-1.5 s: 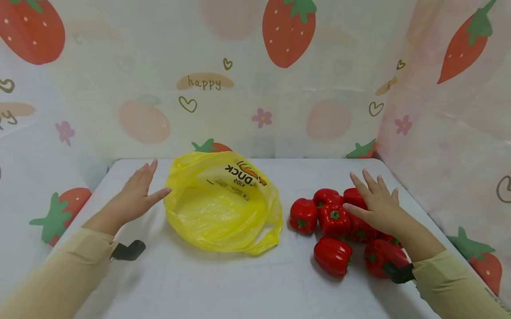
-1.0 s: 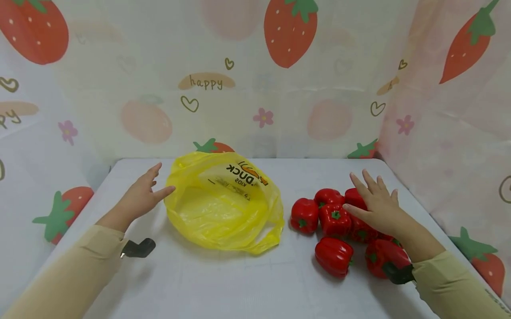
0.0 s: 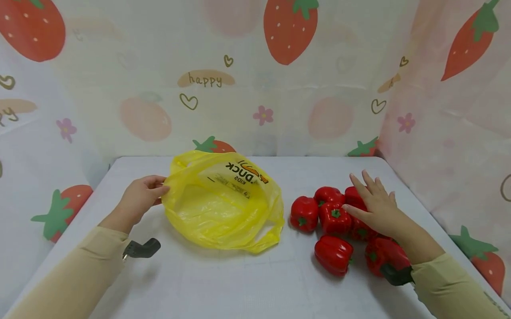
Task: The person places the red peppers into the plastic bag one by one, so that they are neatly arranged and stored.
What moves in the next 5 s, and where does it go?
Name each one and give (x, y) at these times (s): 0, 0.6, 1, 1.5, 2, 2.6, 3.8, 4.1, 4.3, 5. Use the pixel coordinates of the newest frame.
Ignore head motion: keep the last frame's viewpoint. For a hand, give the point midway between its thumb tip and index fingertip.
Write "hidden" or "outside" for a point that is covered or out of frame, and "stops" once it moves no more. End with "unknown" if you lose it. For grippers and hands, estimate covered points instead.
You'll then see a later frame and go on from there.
red bell pepper: (385, 256) (385, 256) (385, 256) (385, 256) (385, 256) (385, 257) (366, 236) (367, 235) (368, 234) (364, 236)
right hand: (338, 189) (346, 197) (361, 205) (372, 222) (376, 234) (376, 247) (358, 232) (358, 231) (360, 229) (359, 224)

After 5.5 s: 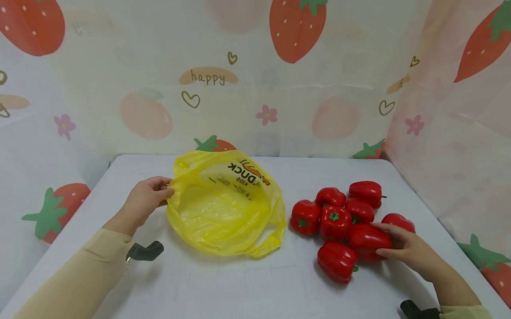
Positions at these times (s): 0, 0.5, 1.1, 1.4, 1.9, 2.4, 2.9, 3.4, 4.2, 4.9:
red bell pepper: (369, 242) (373, 241) (379, 235) (382, 230) (376, 214) (362, 201) (343, 189) (316, 183) (258, 186) (228, 187)
right hand: (362, 230) (366, 229) (373, 223) (376, 220) (372, 206) (358, 194) (340, 183) (314, 177) (259, 179) (230, 180)

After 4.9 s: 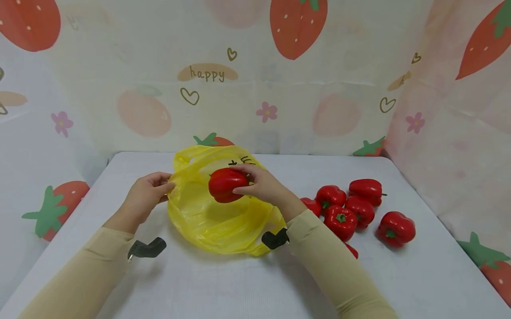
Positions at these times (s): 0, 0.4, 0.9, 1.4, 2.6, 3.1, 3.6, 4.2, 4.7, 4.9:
red bell pepper: (228, 185) (216, 188) (210, 188) (206, 192) (201, 196) stops
right hand: (230, 178) (219, 181) (211, 181) (206, 183) (213, 189) (212, 187) (214, 181) (219, 176) (242, 173) (253, 171)

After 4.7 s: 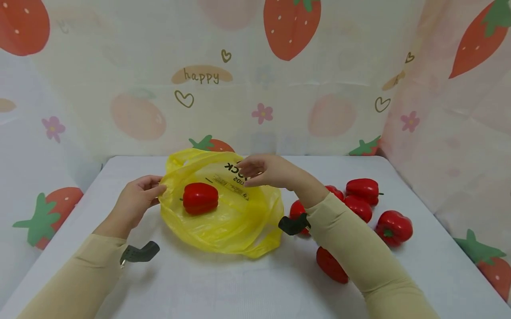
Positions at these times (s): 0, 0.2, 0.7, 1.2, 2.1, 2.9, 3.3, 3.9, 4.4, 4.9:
red bell pepper: (331, 265) (331, 265) (331, 265) (331, 265) (331, 265) (331, 265) (339, 265) (328, 268) (311, 258) (300, 253)
right hand: (238, 175) (250, 174) (273, 174) (298, 190) (324, 223) (330, 246) (323, 245) (310, 248) (293, 239) (285, 234)

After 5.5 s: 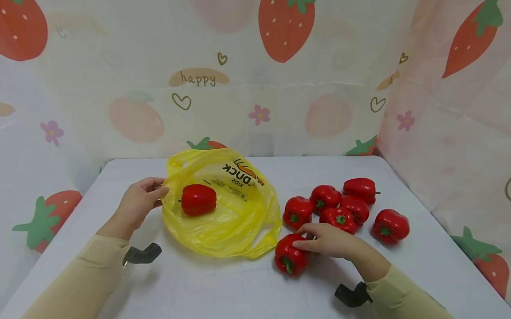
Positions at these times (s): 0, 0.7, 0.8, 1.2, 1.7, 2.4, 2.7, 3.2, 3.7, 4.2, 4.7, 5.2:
red bell pepper: (291, 254) (292, 256) (291, 257) (290, 258) (289, 257) (286, 237) (275, 225) (254, 209) (229, 202) (209, 200) (201, 202) (196, 205)
right hand: (289, 237) (289, 246) (289, 246) (286, 249) (284, 248) (280, 230) (270, 221) (250, 206) (226, 199) (210, 196) (202, 201) (197, 202)

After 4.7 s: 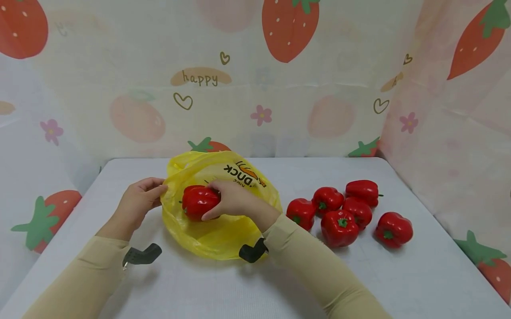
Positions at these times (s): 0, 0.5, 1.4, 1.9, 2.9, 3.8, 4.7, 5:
red bell pepper: (202, 204) (197, 207) (195, 202) (194, 200) (190, 208) stops
right hand: (203, 202) (198, 204) (197, 198) (195, 196) (195, 203) (197, 201) (215, 195) (236, 191)

